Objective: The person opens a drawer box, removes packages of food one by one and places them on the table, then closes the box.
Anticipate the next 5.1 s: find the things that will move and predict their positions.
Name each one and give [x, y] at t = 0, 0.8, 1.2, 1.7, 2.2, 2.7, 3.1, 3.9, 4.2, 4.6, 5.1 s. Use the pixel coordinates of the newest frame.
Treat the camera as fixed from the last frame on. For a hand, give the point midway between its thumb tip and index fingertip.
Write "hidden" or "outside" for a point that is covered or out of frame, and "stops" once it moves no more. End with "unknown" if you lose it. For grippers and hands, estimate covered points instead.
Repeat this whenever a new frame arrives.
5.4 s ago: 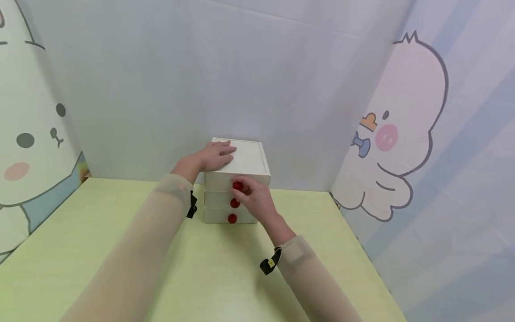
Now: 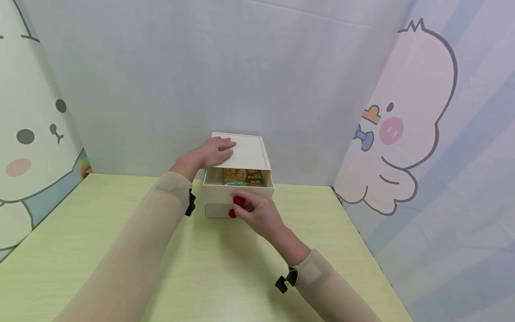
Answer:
white drawer with red knob: [237, 191] [240, 196] [240, 198] [240, 199] [241, 201] [241, 203] [241, 204] [241, 205] stops
right hand: [230, 204] [233, 211] [232, 214] [232, 216] [234, 218] [234, 221] [234, 223] [234, 227] [234, 229] [235, 231] [235, 234]

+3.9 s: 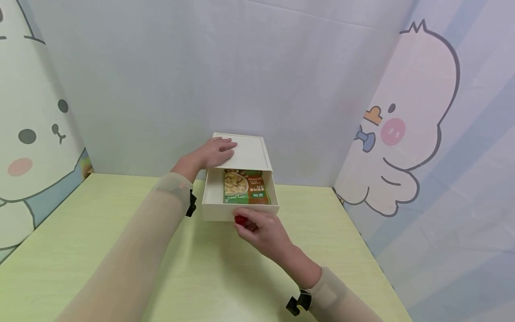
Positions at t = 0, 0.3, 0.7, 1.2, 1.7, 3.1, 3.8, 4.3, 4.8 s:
green and brown food packet: [245, 186] [245, 186] [245, 186] [245, 186] [245, 186] [245, 186] [237, 196] [236, 192] [243, 183]
right hand: [232, 225] [233, 227] [234, 229] [234, 232] [233, 235] [237, 198] [237, 207] [243, 197] [258, 181]

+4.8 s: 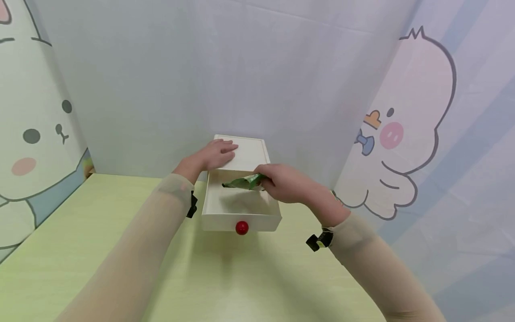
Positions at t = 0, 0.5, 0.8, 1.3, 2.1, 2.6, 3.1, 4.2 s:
green and brown food packet: [245, 182] [261, 166] [280, 150] [297, 160] [283, 201] stops
right hand: [258, 182] [278, 163] [296, 148] [310, 159] [288, 204] [284, 211] [286, 207] [286, 192]

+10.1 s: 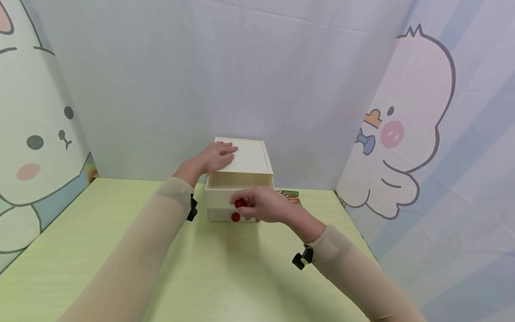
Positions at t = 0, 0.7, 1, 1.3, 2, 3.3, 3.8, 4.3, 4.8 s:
white drawer with red knob: [240, 194] [240, 191] [240, 188] [240, 186] [240, 183] stops
right hand: [236, 211] [235, 204] [235, 200] [236, 196] [235, 192] [234, 189] [235, 192] [233, 207] [233, 208]

